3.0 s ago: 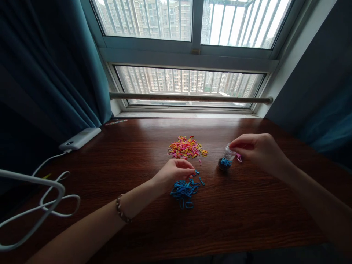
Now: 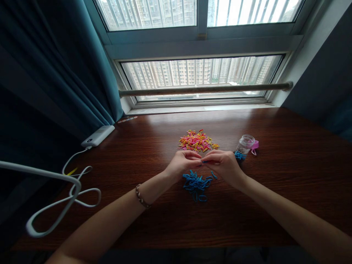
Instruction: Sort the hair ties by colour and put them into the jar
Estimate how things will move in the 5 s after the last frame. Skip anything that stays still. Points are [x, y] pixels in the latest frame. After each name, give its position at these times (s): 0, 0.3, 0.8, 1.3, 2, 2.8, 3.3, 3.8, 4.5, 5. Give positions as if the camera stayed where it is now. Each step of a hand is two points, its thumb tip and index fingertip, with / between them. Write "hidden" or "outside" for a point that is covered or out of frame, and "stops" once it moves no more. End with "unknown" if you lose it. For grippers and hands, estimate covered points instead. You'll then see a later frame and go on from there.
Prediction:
bunch of blue hair ties: [202, 161] [206, 167] [252, 134] [250, 136] hidden hidden hidden hidden hidden hidden
bunch of blue hair ties: hidden hidden hidden hidden [187, 177] [196, 172] [204, 167] [205, 166] [205, 170] [192, 167]
left hand: [204, 163]/[201, 158] [206, 165]/[206, 161] [209, 164]/[207, 164] [209, 166]/[208, 166] [184, 183]/[190, 171] [193, 173]/[195, 173] [204, 171]/[203, 169] [206, 169]/[204, 169] [206, 171]/[207, 171] [189, 166]/[189, 167]
right hand: [204, 163]/[201, 162] [208, 166]/[206, 167] [258, 133]/[256, 133] [251, 137]/[246, 136] [208, 174]/[205, 177] [207, 168]/[205, 170] [205, 173]/[202, 164] [210, 162]/[207, 160] [205, 171]/[206, 169] [206, 168]/[204, 167]

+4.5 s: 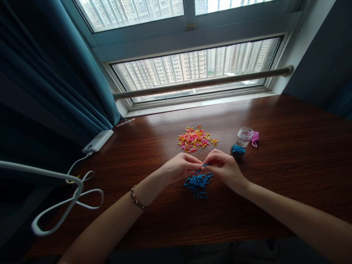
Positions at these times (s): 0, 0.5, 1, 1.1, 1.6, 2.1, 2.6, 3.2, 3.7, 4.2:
bunch of blue hair ties: [203, 168] [191, 165] [194, 169] [196, 170] [199, 173] [203, 162] [203, 164] [203, 166] stops
left hand: [204, 168]/[205, 168] [188, 164]/[189, 165] [193, 170]/[190, 175] [194, 172]/[190, 176] [195, 173]/[196, 175] [205, 165]/[203, 163] [202, 162]/[201, 159] [205, 162]/[205, 162] [207, 165]/[205, 168] [207, 165]/[204, 166]
right hand: [203, 169]/[204, 166] [205, 165]/[202, 164] [209, 164]/[204, 165] [209, 164]/[204, 165] [208, 165]/[203, 167] [201, 172]/[199, 159] [202, 172]/[200, 160] [205, 166]/[205, 167] [205, 168]/[205, 163] [203, 170]/[205, 165]

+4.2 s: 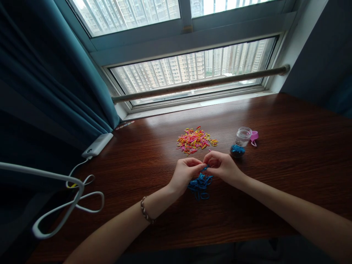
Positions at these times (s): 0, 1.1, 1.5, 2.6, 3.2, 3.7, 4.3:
bunch of blue hair ties: [205, 169] [206, 162] [206, 162] [200, 148] [251, 124] [250, 129] [248, 137]
left hand: [207, 166]/[204, 167] [205, 163]/[207, 159] [205, 164]/[205, 161] [199, 148]/[196, 145] [249, 126]/[249, 123] [250, 129]/[254, 129] [251, 127]/[252, 128]
right hand: [204, 171]/[205, 166] [207, 163]/[208, 161] [206, 164]/[206, 162] [202, 193]/[197, 182] [202, 190]/[199, 183] stops

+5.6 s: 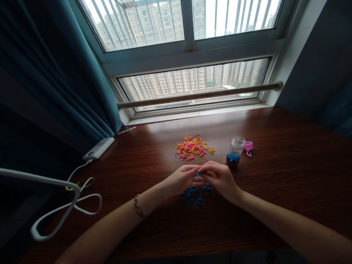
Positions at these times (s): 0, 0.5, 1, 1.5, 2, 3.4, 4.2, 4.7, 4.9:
bunch of blue hair ties: [198, 175] [201, 171] [199, 171] [200, 174] [200, 173] [235, 151] hidden hidden hidden
single blue hair tie: hidden hidden hidden hidden hidden hidden [243, 170] [205, 189] hidden
left hand: [199, 169]/[207, 170] [200, 173]/[201, 170] [199, 172]/[196, 169] [200, 174]/[199, 171] [201, 176]/[201, 172] [199, 170]/[200, 174] [193, 182]/[192, 182] [191, 195]/[191, 189] [188, 202]/[187, 193]
right hand: [201, 175]/[199, 173] [201, 171]/[200, 170] [201, 172]/[200, 171] [200, 177]/[199, 175] [203, 175]/[202, 177] [240, 137]/[237, 137] [245, 173]/[245, 173] [207, 191]/[209, 193] [200, 191]/[200, 191]

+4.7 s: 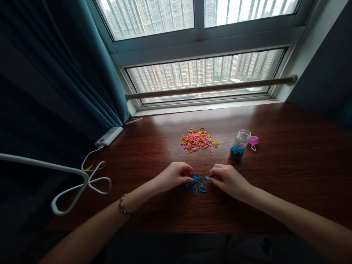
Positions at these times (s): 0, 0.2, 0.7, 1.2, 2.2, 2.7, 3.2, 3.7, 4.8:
bunch of blue hair ties: [195, 180] [194, 180] [195, 176] [196, 172] [194, 174] stops
left hand: [194, 181]/[194, 176] [191, 187]/[190, 180] [191, 178]/[193, 178] [194, 175]/[195, 174] [194, 172]/[195, 173] [189, 164]/[193, 158] [188, 162]/[190, 164] [191, 168]/[193, 168] [188, 167]/[192, 166]
right hand: [209, 179]/[211, 181] [202, 179]/[203, 179] [203, 180]/[198, 175] [203, 181]/[195, 174] [203, 182]/[195, 181] [206, 170]/[200, 171] [206, 171]/[201, 174] [205, 172]/[200, 174] [204, 180]/[194, 177]

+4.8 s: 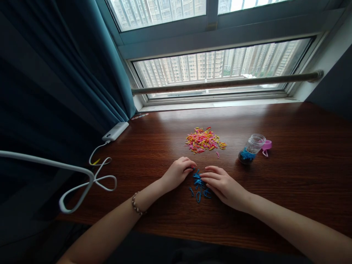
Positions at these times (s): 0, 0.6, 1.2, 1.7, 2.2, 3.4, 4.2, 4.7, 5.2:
bunch of blue hair ties: [197, 179] [197, 179] [198, 180] [202, 176] [205, 179] [262, 126] [261, 135] [257, 137] [252, 155]
left hand: [193, 169]/[197, 169] [196, 171]/[196, 173] [196, 183]/[196, 181] [200, 179]/[202, 176] [205, 181]/[207, 178] [258, 129]/[256, 125] [259, 138]/[266, 136] [257, 133]/[265, 134] [243, 132]/[248, 132]
right hand: [210, 185]/[199, 182] [212, 180]/[202, 178] [211, 180]/[204, 180] [208, 187]/[201, 172] [211, 183]/[206, 182] [214, 182]/[210, 182] [214, 181]/[212, 183] [214, 181]/[211, 183] [213, 183]/[212, 186]

